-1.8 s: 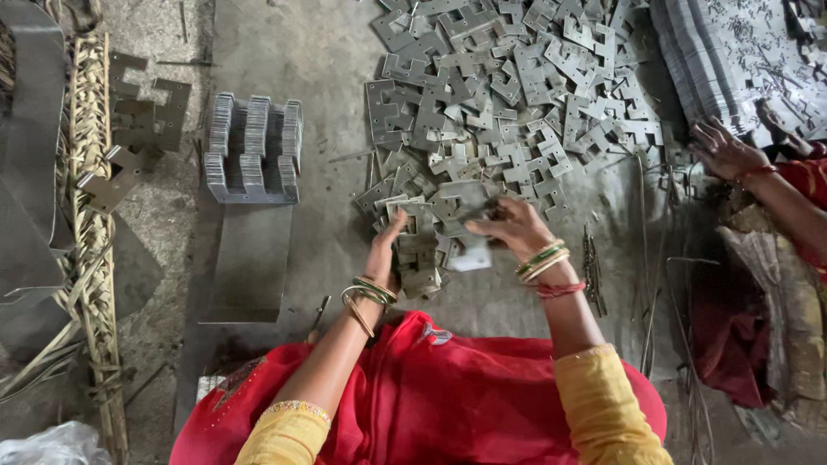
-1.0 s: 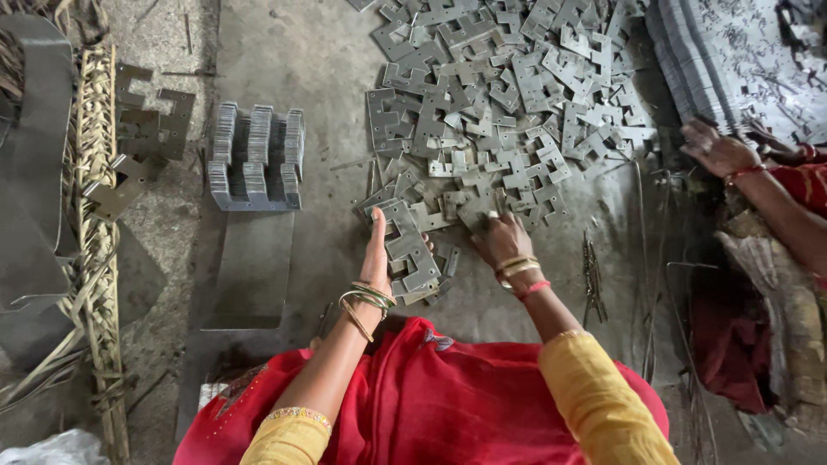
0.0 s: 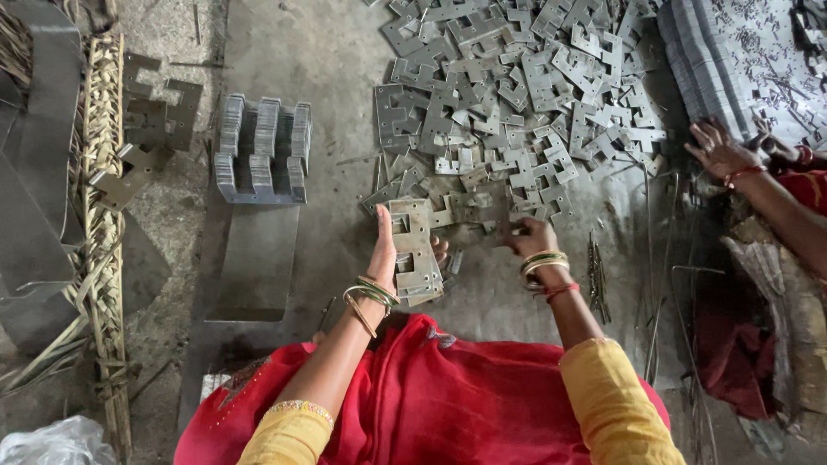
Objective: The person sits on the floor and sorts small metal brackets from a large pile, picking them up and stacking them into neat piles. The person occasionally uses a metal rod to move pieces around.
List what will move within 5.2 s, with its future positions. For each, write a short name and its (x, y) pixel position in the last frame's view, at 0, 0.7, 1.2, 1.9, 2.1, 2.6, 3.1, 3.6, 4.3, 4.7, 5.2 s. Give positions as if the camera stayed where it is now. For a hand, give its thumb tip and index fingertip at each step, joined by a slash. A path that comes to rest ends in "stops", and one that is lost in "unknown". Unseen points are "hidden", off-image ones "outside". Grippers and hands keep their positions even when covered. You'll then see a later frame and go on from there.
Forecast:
notched metal bracket: (486, 209) (480, 206) (479, 214) (410, 248) hidden hidden hidden hidden hidden hidden hidden
notched metal bracket: hidden hidden hidden (479, 189) (481, 191) (489, 222) (412, 247) hidden hidden hidden hidden
brownish notched metal bracket: hidden hidden hidden hidden hidden hidden (472, 207) (419, 246) (413, 243) hidden hidden
notched metal bracket: hidden hidden hidden hidden hidden hidden hidden (524, 180) (491, 200) (408, 262) hidden
notched metal bracket: hidden hidden hidden hidden hidden hidden hidden hidden (494, 235) (486, 237) (407, 235)
left hand: (373, 207)/(428, 225) (381, 208)/(424, 222) (384, 206)/(420, 219) (381, 212)/(420, 225) (374, 208)/(416, 225) (393, 212)/(414, 216) (392, 215)/(423, 225) (398, 221)/(428, 231) (403, 224)/(422, 222) (405, 223)/(429, 234) (380, 213)/(423, 224)
right hand: (498, 234)/(508, 229) (494, 217)/(486, 188) (499, 233)/(494, 196) (470, 211)/(486, 186) (470, 209)/(482, 189) (503, 208)/(508, 195) (492, 235)/(484, 214) (523, 200)/(531, 191) (497, 215)/(503, 194) (496, 254)/(500, 229) (487, 223)/(487, 197)

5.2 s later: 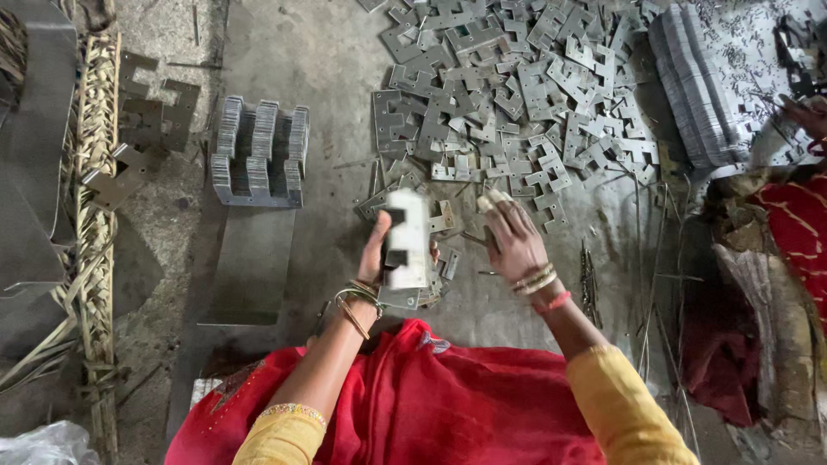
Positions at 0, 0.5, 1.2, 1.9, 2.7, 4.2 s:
handful of notched metal brackets: (406, 256) (400, 257) (397, 249) (359, 240) (252, 281) (243, 271)
left hand: (380, 217)/(423, 229) (369, 213)/(415, 227) (353, 209)/(411, 220) (336, 267)/(338, 245) (165, 238)/(225, 251) (218, 275)/(198, 268)
right hand: (487, 229)/(487, 202) (479, 239)/(478, 231) (477, 276)/(478, 256) (416, 270)/(422, 250) (281, 291)/(279, 242) (268, 286)/(261, 239)

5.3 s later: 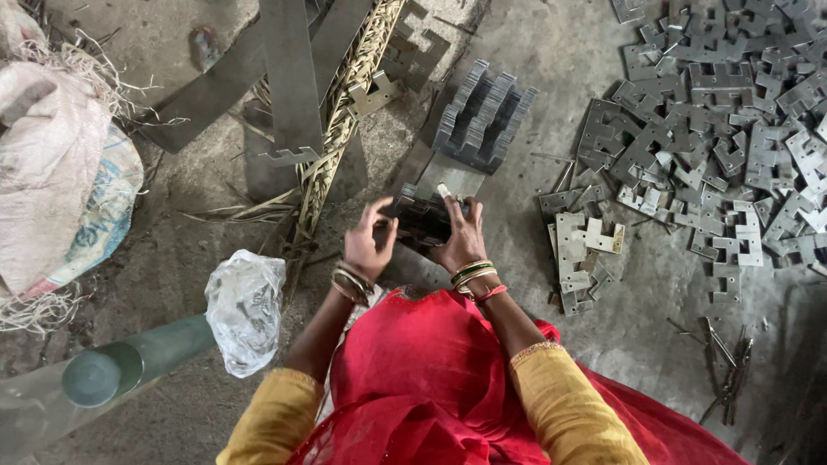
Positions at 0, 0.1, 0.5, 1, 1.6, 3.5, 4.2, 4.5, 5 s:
left hand: (394, 220)/(387, 199) (399, 213)/(403, 191) (402, 222)/(397, 213) (396, 215)/(385, 207) (396, 187)/(411, 187) (533, 125)/(501, 102) (546, 202)/(538, 192) (557, 214)/(552, 200) (561, 215)/(556, 201)
right hand: (422, 248)/(448, 191) (422, 247)/(447, 190) (425, 243)/(448, 189) (424, 238)/(447, 189) (432, 228)/(472, 181) (782, 375)/(781, 372) (826, 461)/outside outside outside

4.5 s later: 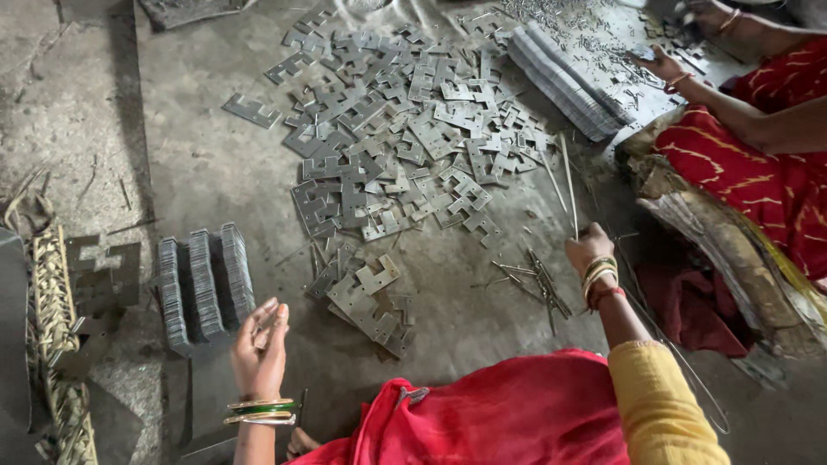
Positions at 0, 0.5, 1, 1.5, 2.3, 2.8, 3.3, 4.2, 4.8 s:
bent wire rod with hooked ends: (576, 232) (605, 225) (562, 220) (627, 268) (605, 282) (605, 296) (681, 345) (675, 358) (655, 369)
left hand: (281, 313)/(274, 303) (282, 313)/(275, 302) (289, 312)/(283, 301) (295, 313)/(287, 301) (298, 319)/(292, 309) (301, 320)/(296, 310) (305, 315)/(300, 305) (297, 310)/(293, 299) (289, 312)/(286, 311)
right hand: (574, 244)/(582, 238) (595, 228)/(604, 216) (553, 225)/(553, 214) (620, 276)/(620, 262) (598, 296)/(615, 284) (606, 304)/(619, 293) (664, 320)/(668, 304) (663, 329)/(666, 313) (692, 397)/(697, 380)

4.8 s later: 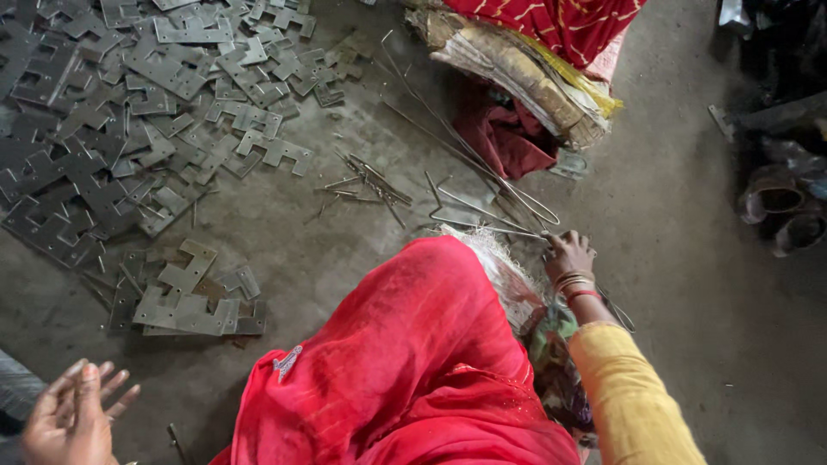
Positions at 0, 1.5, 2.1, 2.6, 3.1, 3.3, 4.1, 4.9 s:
bent wire rod with hooked ends: (523, 234) (490, 233) stops
long hairpin-shaped metal rod: (465, 149) (463, 131) (442, 98) (421, 121) (415, 114) (421, 120) (435, 99) (420, 78)
left hand: (88, 376)/(88, 375) (128, 386)/(124, 383) (141, 382)/(133, 376) (131, 383)/(122, 374) (129, 383)/(122, 374) (129, 382)/(122, 374) (137, 377)/(130, 368) (130, 383)/(121, 375)
right hand: (548, 250)/(548, 235) (495, 175)/(519, 176) (462, 161)/(459, 137) (434, 181)/(430, 156) (405, 180)/(416, 144) (422, 190)/(433, 157) (429, 172)/(442, 147) (414, 143)/(423, 113)

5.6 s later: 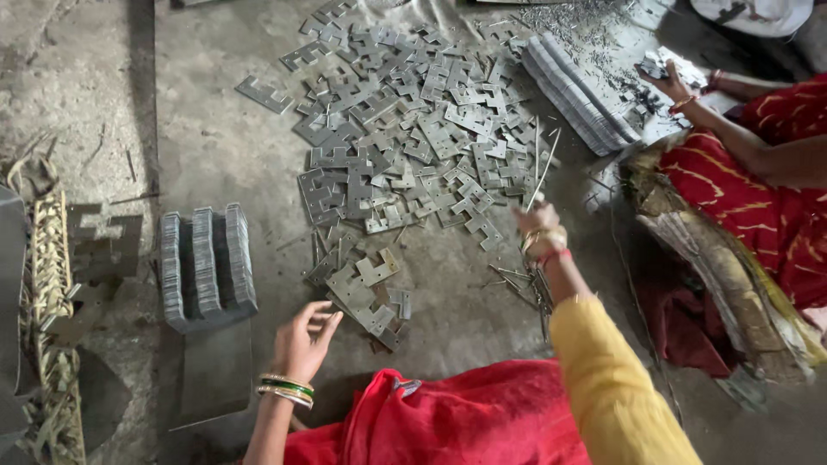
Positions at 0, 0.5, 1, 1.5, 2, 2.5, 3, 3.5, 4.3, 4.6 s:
long hairpin-shaped metal rod: (535, 191) (520, 254) (523, 270) (409, 162) (349, 77) (488, 212) (401, 171) (344, 157) (481, 233) (472, 207)
left hand: (340, 317)/(329, 306) (341, 316)/(331, 306) (341, 321)/(328, 310) (337, 327)/(325, 313) (333, 323)/(321, 310) (329, 332)/(317, 318) (326, 323)/(313, 309) (322, 322)/(311, 309) (336, 316)/(326, 305) (339, 314)/(328, 303)
right hand: (517, 211)/(534, 208) (518, 298)/(537, 276) (530, 316)/(541, 291) (418, 206)/(427, 185) (347, 101)/(359, 96) (537, 260)/(540, 249) (406, 200)/(424, 184) (384, 193)/(379, 174) (507, 272)/(523, 270) (481, 252)/(486, 244)

